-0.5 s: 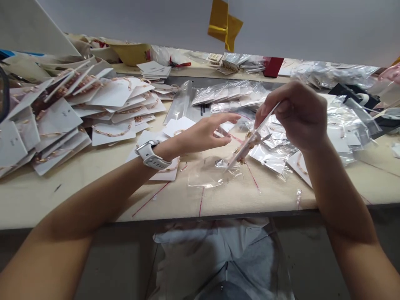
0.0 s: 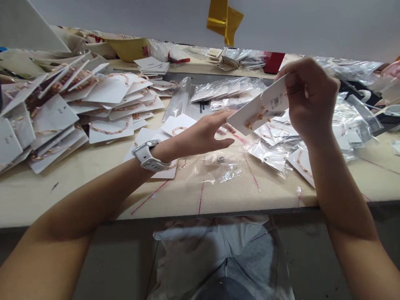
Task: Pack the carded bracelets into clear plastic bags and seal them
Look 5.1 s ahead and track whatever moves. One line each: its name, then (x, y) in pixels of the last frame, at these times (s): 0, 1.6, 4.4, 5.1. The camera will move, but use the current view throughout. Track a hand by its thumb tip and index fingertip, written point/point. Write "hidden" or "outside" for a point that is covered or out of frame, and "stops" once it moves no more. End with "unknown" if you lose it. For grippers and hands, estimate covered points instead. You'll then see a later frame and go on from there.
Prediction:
white card with rose-gold bracelet: (259, 108) (221, 133) (226, 161) (225, 165)
clear plastic bag: (216, 164) (221, 125) (226, 153) (225, 156)
left hand: (234, 141)/(248, 122) (214, 76)/(229, 68) unknown
right hand: (284, 70)/(270, 87) (242, 103)/(241, 109) (229, 116)/(226, 122) (227, 119)/(223, 125)

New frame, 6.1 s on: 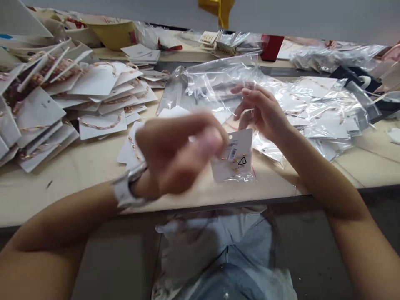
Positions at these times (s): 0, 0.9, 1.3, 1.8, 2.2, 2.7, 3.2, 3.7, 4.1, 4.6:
white card with rose-gold bracelet: (233, 155) (234, 164) (233, 166) (231, 169) (231, 169) (233, 172) (229, 169) (226, 171) (226, 171) (224, 164)
clear plastic bag: (230, 125) (230, 155) (229, 157) (228, 158) (228, 158) (228, 163) (226, 161) (218, 153) (218, 150) (221, 143)
right hand: (239, 92)/(230, 92) (225, 114)/(219, 107) (225, 111)/(223, 115) (230, 102)/(230, 107) (233, 97)/(232, 102) (291, 69)/(285, 72) (297, 69)/(298, 69) (209, 165)/(204, 160) (209, 166)/(205, 162) (244, 88)/(238, 89)

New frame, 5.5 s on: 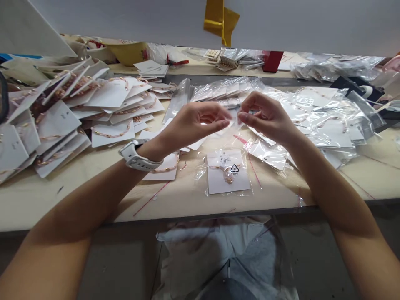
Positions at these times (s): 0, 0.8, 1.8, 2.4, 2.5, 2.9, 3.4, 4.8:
white card with rose-gold bracelet: (227, 171) (228, 168) (239, 154) (238, 172) (237, 172) stops
clear plastic bag: (226, 157) (226, 150) (234, 109) (233, 156) (233, 156) (233, 160) (231, 166) (231, 168)
left hand: (227, 127)/(232, 116) (200, 80)/(203, 88) (219, 62)/(233, 91) (220, 114)/(220, 115) (219, 111)/(217, 114) (214, 130)/(217, 124) (202, 190)/(218, 194) (203, 198)/(221, 203)
right hand: (234, 118)/(239, 117) (236, 119)/(231, 120) (323, 47)/(279, 46) (241, 113)/(240, 115) (243, 109)/(241, 110) (255, 127)/(251, 127) (262, 182)/(255, 183) (258, 191)/(260, 192)

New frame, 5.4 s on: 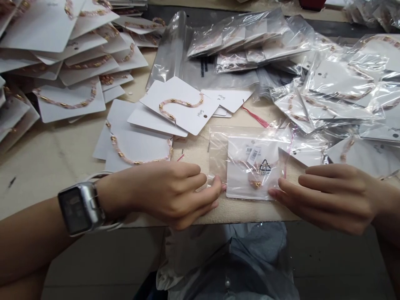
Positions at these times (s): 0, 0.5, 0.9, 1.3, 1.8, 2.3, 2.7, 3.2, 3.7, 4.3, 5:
white card with rose-gold bracelet: (252, 167) (254, 168) (257, 166) (256, 167) (252, 169) (255, 168) (257, 171) (304, 107) (342, 75) hidden hidden
clear plastic bag: (248, 164) (249, 166) (251, 164) (252, 163) (248, 166) (250, 165) (251, 166) (302, 103) (342, 75) hidden hidden
left hand: (215, 200)/(216, 196) (226, 204)/(213, 197) (227, 218)/(256, 190) (231, 198)/(259, 164) (226, 178)/(235, 138) (232, 214)/(266, 178) (233, 228)/(266, 213) (233, 228)/(259, 214) (232, 224)/(257, 211) (231, 226)/(256, 209) (229, 225)/(253, 210)
right hand: (285, 196)/(280, 198) (298, 217)/(292, 202) (281, 210)/(265, 197) (299, 192)/(286, 189) (257, 168)/(244, 136) (272, 133)/(258, 123) (264, 145)/(262, 130) (340, 88)/(342, 95) (366, 69)/(349, 71) (270, 69)/(276, 91) (289, 59)/(284, 78)

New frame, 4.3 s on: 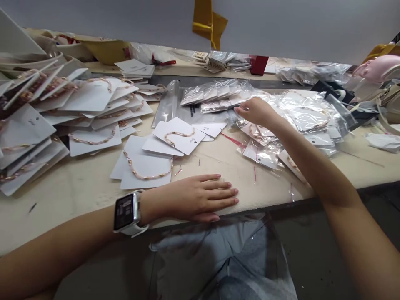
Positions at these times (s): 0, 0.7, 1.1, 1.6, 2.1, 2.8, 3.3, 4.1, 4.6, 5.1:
clear plastic bag: hidden (237, 114) (243, 97) (226, 207) (212, 189) stops
white card with rose-gold bracelet: (179, 135) (179, 135) (179, 135) (179, 135) (179, 135) (179, 137) (189, 104) (205, 120) (206, 128) (202, 128)
left hand: (220, 217)/(238, 203) (218, 216)/(236, 204) (220, 183)/(235, 174) (192, 134)/(218, 147) (207, 163)/(209, 154) (221, 186)/(216, 179) (215, 174)/(215, 169) (212, 173)/(201, 177) (213, 175)/(209, 176) (213, 182)/(216, 167)
right hand: (234, 110)/(242, 122) (245, 104)/(245, 114) (254, 85)/(244, 98) (263, 295)/(251, 264) (242, 244)/(241, 248) (204, 149)/(196, 140) (203, 96)/(203, 102) (221, 104)/(222, 113) unknown

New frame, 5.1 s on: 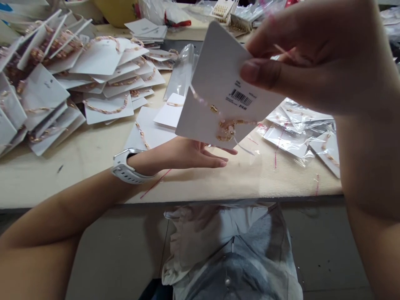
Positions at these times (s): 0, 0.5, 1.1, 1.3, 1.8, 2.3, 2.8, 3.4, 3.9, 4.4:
clear plastic bag: (228, 173) (232, 172) (223, 163) (226, 163) (226, 161) (229, 151) (238, 147) (234, 135) (275, 55) hidden
white card with rose-gold bracelet: (225, 88) (236, 110) (208, 90) (200, 84) (198, 85) (202, 73) (204, 110) (223, 135) (247, 143) hidden
left hand: (229, 163)/(232, 148) (235, 149)/(238, 142) (218, 107)/(222, 110) (211, 100)/(215, 107) (211, 107)/(212, 108) (215, 109)/(208, 87) (183, 124)/(197, 97) (196, 98)/(201, 54) unknown
right hand: (244, 66)/(236, 74) (238, 80)/(245, 92) (224, 117)/(227, 121) (213, 128)/(217, 125) (220, 126)/(213, 128) (245, 100)/(226, 89) (247, 99)/(227, 86) (246, 95)/(230, 94) unknown

